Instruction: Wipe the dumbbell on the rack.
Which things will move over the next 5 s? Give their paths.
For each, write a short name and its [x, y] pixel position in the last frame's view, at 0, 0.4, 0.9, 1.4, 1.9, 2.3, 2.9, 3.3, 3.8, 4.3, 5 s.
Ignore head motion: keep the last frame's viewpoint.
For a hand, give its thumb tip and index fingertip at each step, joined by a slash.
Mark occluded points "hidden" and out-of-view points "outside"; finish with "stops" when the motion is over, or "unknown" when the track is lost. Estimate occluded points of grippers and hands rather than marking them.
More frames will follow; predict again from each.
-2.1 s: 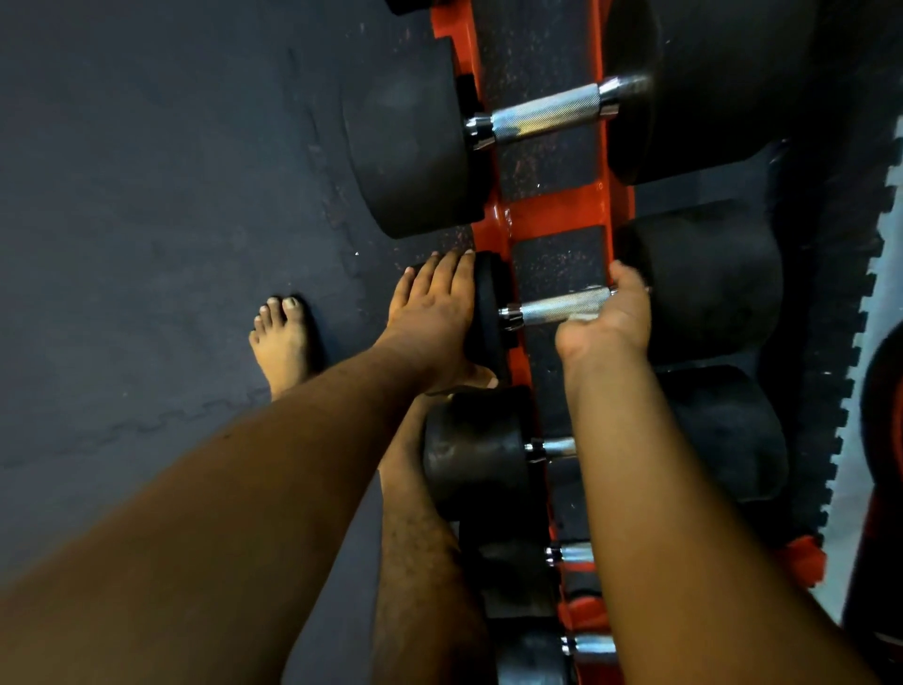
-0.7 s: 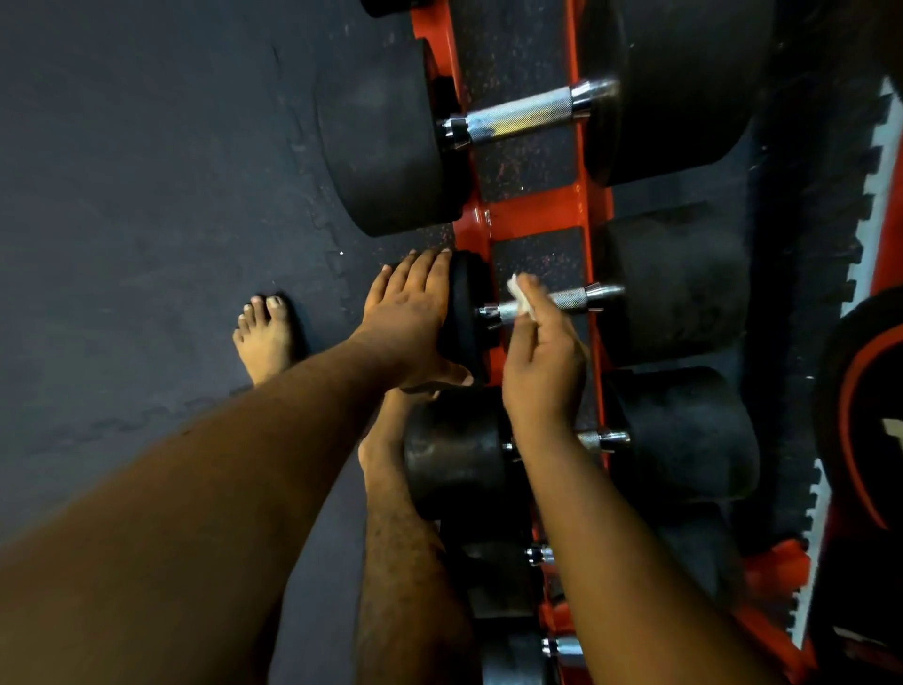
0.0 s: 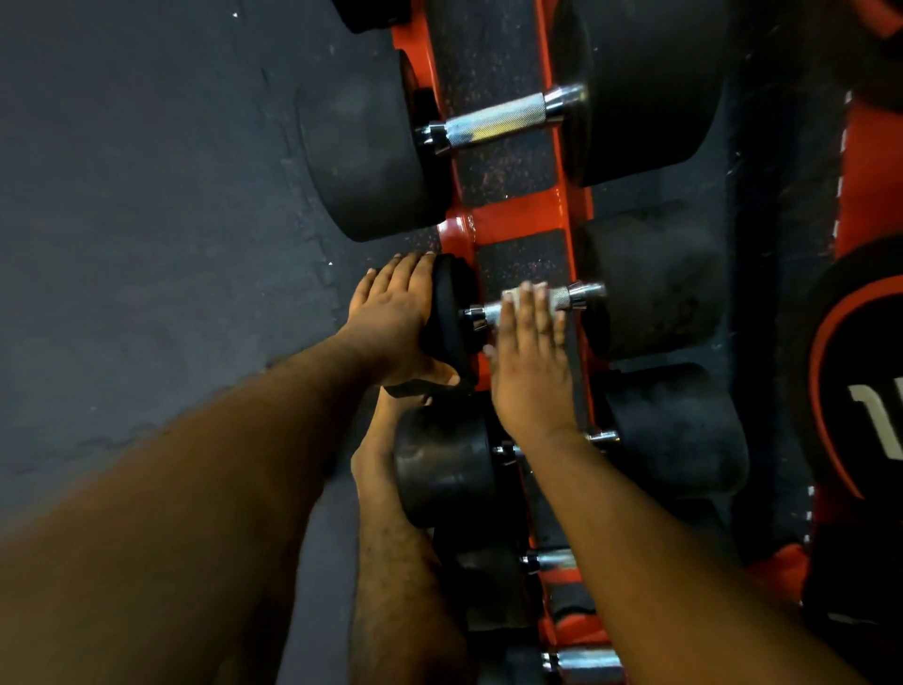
white wet wipe: [514, 297] [515, 300] [516, 315] [517, 330] [519, 345] [533, 319] [489, 312] [537, 285] [535, 290] [501, 303] hidden
left hand: [459, 379]/[425, 246] [459, 377]/[424, 247] [459, 377]/[425, 246] [460, 379]/[427, 247] [460, 377]/[427, 246] [460, 376]/[427, 243] [459, 377]/[425, 245] [455, 376]/[425, 245] [458, 376]/[427, 247] [454, 379]/[421, 273] [491, 524]/[463, 410]
right hand: [494, 344]/[512, 294] [498, 350]/[485, 302] [524, 331]/[516, 292] [487, 311]/[477, 297] [514, 351]/[520, 330] [546, 278]/[545, 280] [481, 298]/[479, 301] [551, 308]/[546, 277] [507, 345]/[503, 287] [498, 350]/[481, 313] [518, 472]/[506, 432]

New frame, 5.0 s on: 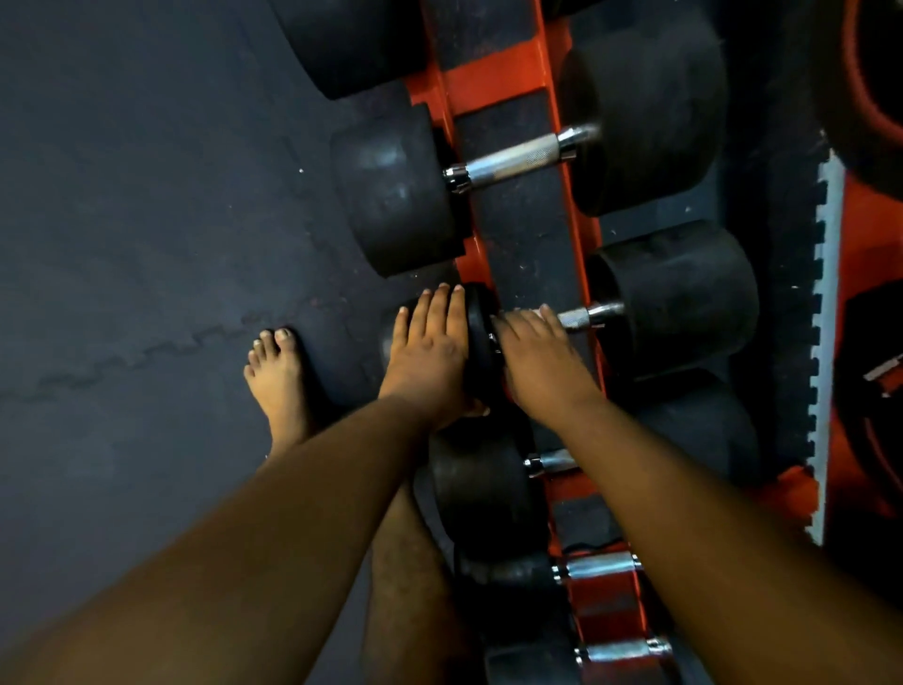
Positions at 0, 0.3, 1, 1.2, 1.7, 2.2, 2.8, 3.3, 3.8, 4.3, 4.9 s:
white wet wipe: hidden hidden hidden hidden [548, 309] [543, 370] [569, 307] [564, 332] [530, 336] [506, 326] [548, 319]
right hand: [514, 359]/[498, 320] [507, 342]/[493, 310] [534, 361]/[524, 318] [535, 356]/[524, 316] [531, 358]/[511, 316] [543, 385]/[537, 358] [579, 297]/[581, 299] [573, 290]/[568, 299] [538, 310]/[532, 317] [516, 336]/[504, 310] [550, 352]/[568, 302]

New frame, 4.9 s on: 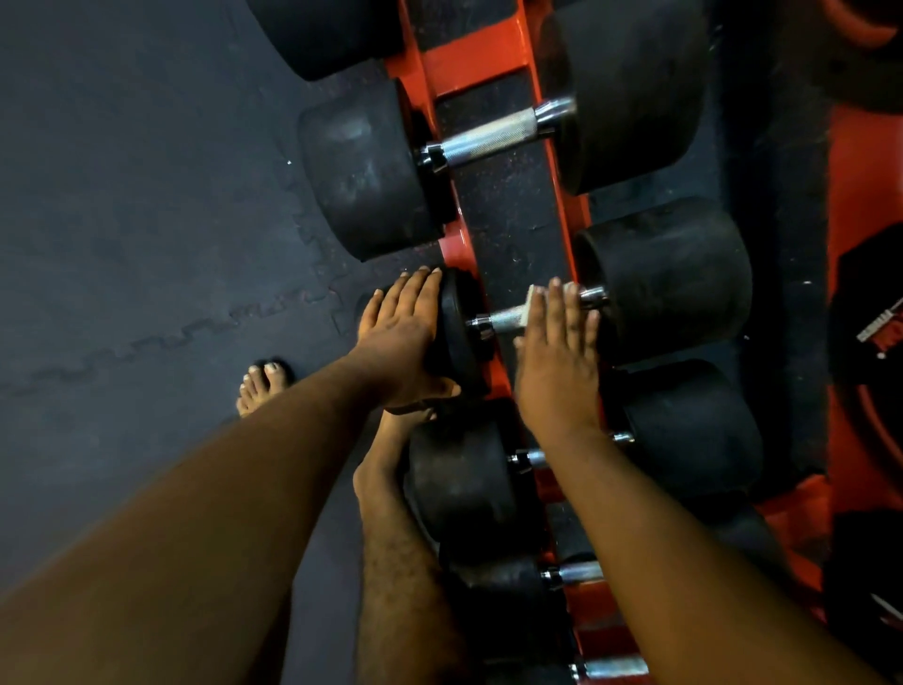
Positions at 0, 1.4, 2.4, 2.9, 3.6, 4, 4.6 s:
white wet wipe: [531, 304] [501, 321] [521, 449] [533, 446] [558, 477] [577, 461] [576, 461]
left hand: [456, 389]/[431, 264] [461, 386]/[431, 263] [495, 526]/[463, 428] [499, 531]/[470, 421] [491, 527]/[470, 421] stops
right hand: [533, 339]/[551, 286] [528, 348]/[524, 295] [534, 476]/[519, 433] [558, 466]/[547, 432] [548, 483]/[555, 464] [581, 422]/[583, 427] [570, 428]/[570, 430]

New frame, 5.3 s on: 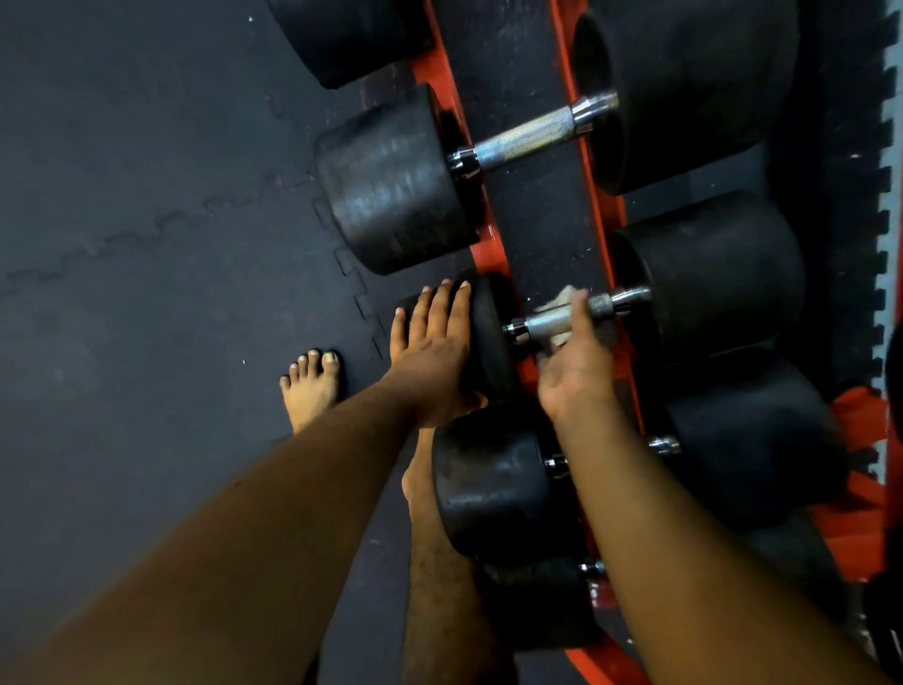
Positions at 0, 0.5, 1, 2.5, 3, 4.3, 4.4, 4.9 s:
white wet wipe: [559, 309] [530, 348] [527, 305] [555, 335] [527, 368] [592, 481] [607, 485] [619, 477]
left hand: [484, 402]/[459, 280] [484, 402]/[457, 280] [488, 402]/[460, 280] [485, 398]/[459, 279] [499, 408]/[463, 310] [545, 539]/[520, 415] stops
right hand: [571, 290]/[557, 292] [529, 328]/[520, 340] [534, 337]/[511, 303] [563, 336]/[546, 325] [554, 397]/[531, 363] [596, 480]/[597, 464] [606, 480]/[615, 473] [618, 468]/[623, 469]

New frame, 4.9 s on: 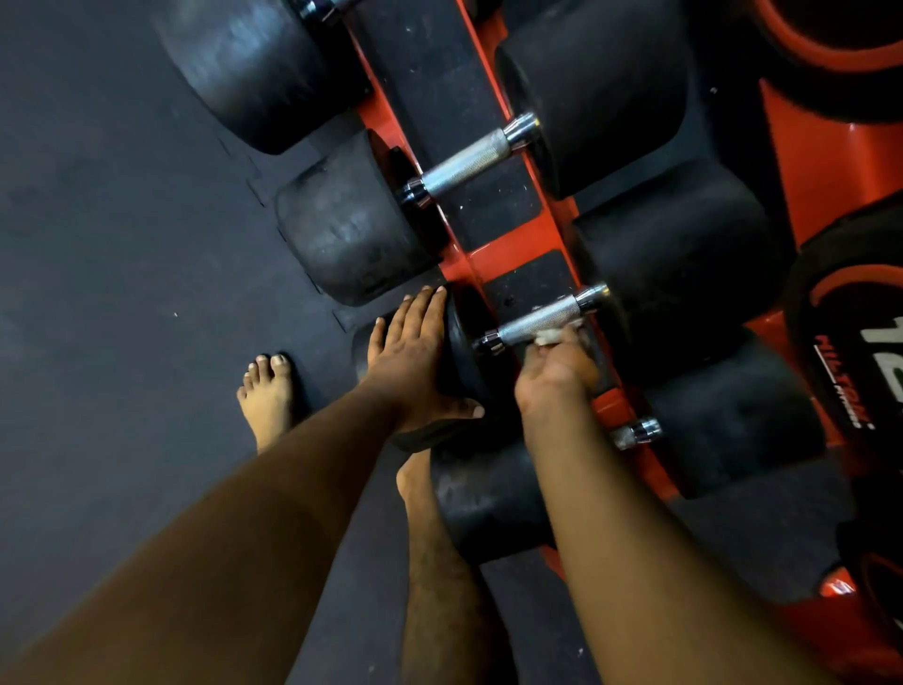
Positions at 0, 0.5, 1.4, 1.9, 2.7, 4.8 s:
white wet wipe: [552, 335] [556, 298] [518, 315] [546, 369] [553, 299] [587, 439]
left hand: [481, 412]/[435, 282] [478, 413]/[434, 282] [477, 411]/[435, 282] [468, 411]/[434, 285] [472, 411]/[435, 283] [552, 537]/[507, 415]
right hand: [551, 328]/[552, 322] [572, 285]/[566, 289] [548, 350]/[536, 302] [558, 380]/[556, 348] [573, 279]/[559, 283] [604, 434]/[595, 430]

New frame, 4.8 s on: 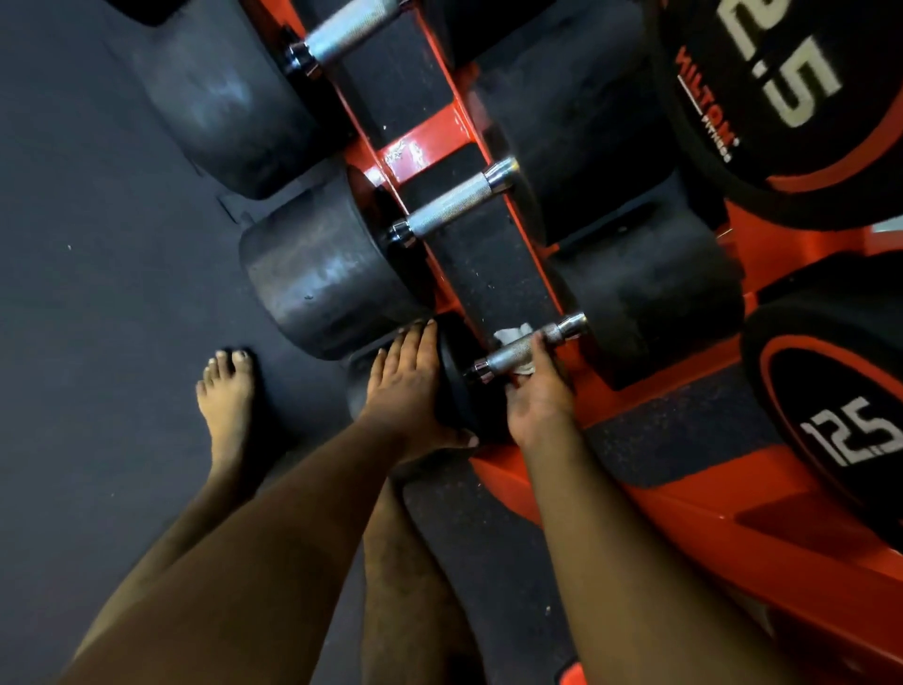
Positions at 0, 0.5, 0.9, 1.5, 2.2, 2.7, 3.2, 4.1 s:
white wet wipe: [515, 343] [540, 308] [489, 340] [506, 337] [537, 388] [514, 381] [493, 375] [499, 387]
left hand: [476, 438]/[424, 313] [472, 439]/[423, 314] [471, 439]/[424, 315] [473, 439]/[425, 315] [471, 439]/[423, 315] [471, 441]/[425, 315] [471, 440]/[424, 315] [481, 415]/[438, 322]
right hand: [528, 331]/[526, 338] [540, 348]/[536, 308] [506, 354]/[486, 332] [489, 366]/[480, 340] [548, 384]/[539, 374] unknown

